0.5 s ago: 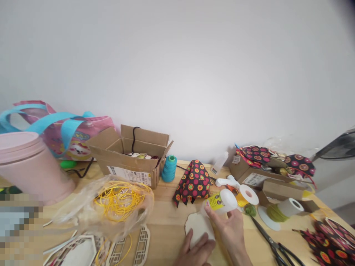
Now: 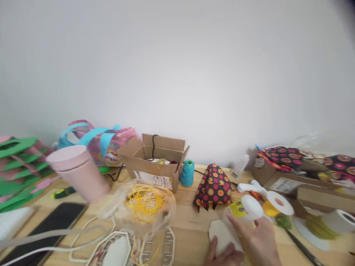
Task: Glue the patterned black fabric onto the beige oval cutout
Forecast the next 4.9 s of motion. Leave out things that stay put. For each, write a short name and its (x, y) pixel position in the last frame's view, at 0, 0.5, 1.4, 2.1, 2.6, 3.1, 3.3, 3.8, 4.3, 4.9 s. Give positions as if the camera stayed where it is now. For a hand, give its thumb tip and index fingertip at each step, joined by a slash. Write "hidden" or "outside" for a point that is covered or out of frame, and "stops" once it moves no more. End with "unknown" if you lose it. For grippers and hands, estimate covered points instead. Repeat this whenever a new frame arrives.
white glue bottle with yellow label: (242, 210) (246, 211) (248, 204) (250, 204) (250, 205) (248, 206) (249, 207) (247, 207) (259, 211) (256, 210)
beige oval cutout: (223, 239) (223, 238) (221, 237) (230, 233) (230, 234) (230, 235) (231, 238) stops
right hand: (229, 211)/(232, 207) (233, 211)/(236, 210) (238, 205)/(235, 203) (239, 208)/(239, 196) (239, 208)/(238, 202) (238, 210)/(238, 205) (239, 210)/(238, 203) (236, 211)/(237, 203) (249, 212)/(248, 208) (244, 216)/(244, 212)

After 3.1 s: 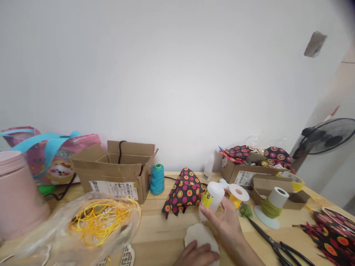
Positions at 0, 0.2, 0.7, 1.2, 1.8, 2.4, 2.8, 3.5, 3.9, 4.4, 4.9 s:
white glue bottle with yellow label: (211, 199) (212, 200) (211, 200) (220, 201) stops
beige oval cutout: (202, 242) (202, 244) (202, 245) (205, 247) (206, 246) (205, 245) (206, 246) (206, 246) (205, 246) (206, 246) (207, 248)
left hand: outside/(221, 258) outside/(221, 265) outside outside stops
right hand: (202, 204)/(204, 201) (203, 205)/(203, 199) (201, 206)/(203, 200) (211, 204)/(212, 202) (208, 210)/(209, 207) (208, 208)/(210, 205) (209, 208)/(212, 206) (210, 210)/(211, 206) (211, 210)/(213, 206) (210, 209)/(212, 204) (210, 211)/(211, 207)

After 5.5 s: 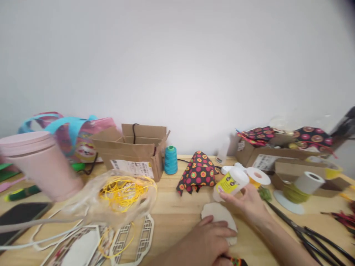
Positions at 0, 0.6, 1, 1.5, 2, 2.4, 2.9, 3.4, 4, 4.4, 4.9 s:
white glue bottle with yellow label: (231, 184) (230, 184) (226, 188) (231, 184) (237, 180) (238, 181) (238, 181) (237, 181) (240, 183) (240, 183) (247, 178)
left hand: outside/(233, 264) outside outside/(237, 265) outside outside outside outside outside outside outside outside
right hand: (222, 191)/(222, 187) (217, 192)/(218, 188) (214, 195)/(215, 190) (220, 191)/(222, 186) (226, 188)/(228, 181) (227, 189)/(229, 184) (227, 189)/(228, 182) (228, 189)/(229, 184) (231, 193)/(233, 190) (232, 193)/(233, 192) (238, 184)/(236, 176)

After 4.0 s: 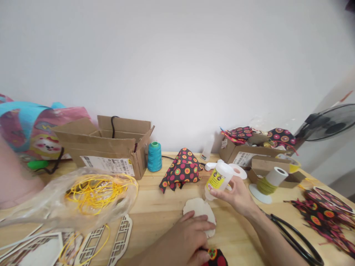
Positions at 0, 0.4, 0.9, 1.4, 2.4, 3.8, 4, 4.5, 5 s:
white glue bottle with yellow label: (219, 179) (219, 179) (225, 174) (228, 172) (206, 181) (206, 183) (209, 181) (241, 165) (233, 180)
left hand: (210, 259)/(216, 260) (209, 261)/(216, 260) (209, 260)/(212, 262) (219, 265)/(220, 250) (210, 243)/(213, 230) (216, 251)/(213, 238) (215, 252)/(213, 239) (213, 252)/(211, 239) (202, 244)/(206, 234)
right hand: (210, 188)/(212, 186) (211, 189)/(212, 188) (217, 179)/(216, 173) (221, 174)/(217, 167) (193, 190)/(195, 184) (192, 197)/(194, 189) (196, 187)/(199, 180) (235, 163)/(226, 160) (222, 188)/(222, 185)

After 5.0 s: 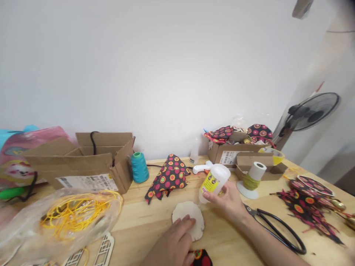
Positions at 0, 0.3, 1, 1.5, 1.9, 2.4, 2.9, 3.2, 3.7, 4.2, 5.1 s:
white glue bottle with yellow label: (214, 183) (211, 184) (206, 183) (211, 186) (211, 187) (213, 192) (212, 192) (211, 196) (213, 198) (211, 201) (207, 187)
left hand: (188, 253)/(193, 242) (188, 253)/(194, 252) (198, 254)/(196, 240) (197, 254)/(196, 238) (198, 253)/(197, 234) (197, 254)/(197, 235) (197, 254)/(198, 235) (197, 254)/(198, 232) (197, 254)/(197, 236) (197, 256)/(199, 236) (186, 250)/(192, 251)
right hand: (203, 191)/(204, 189) (201, 193)/(203, 188) (195, 193)/(199, 179) (201, 197)/(203, 191) (202, 199)/(203, 192) (204, 206)/(204, 196) (207, 210)/(203, 196) (207, 214)/(203, 188) (208, 216)/(205, 202) (207, 224)/(203, 206) (197, 198)/(201, 183)

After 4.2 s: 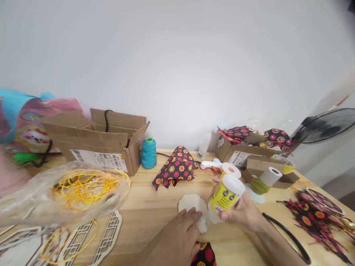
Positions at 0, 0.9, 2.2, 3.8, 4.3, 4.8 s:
white glue bottle with yellow label: (225, 197) (220, 183) (199, 182) (199, 192) (221, 172) (223, 174)
left hand: (203, 246)/(204, 228) (195, 239)/(198, 241) (192, 235)/(191, 239) unknown
right hand: (221, 218)/(215, 200) (210, 192)/(213, 178) (185, 194)/(190, 185) (187, 210)/(190, 197) (214, 174)/(211, 168) (212, 180)/(212, 176)

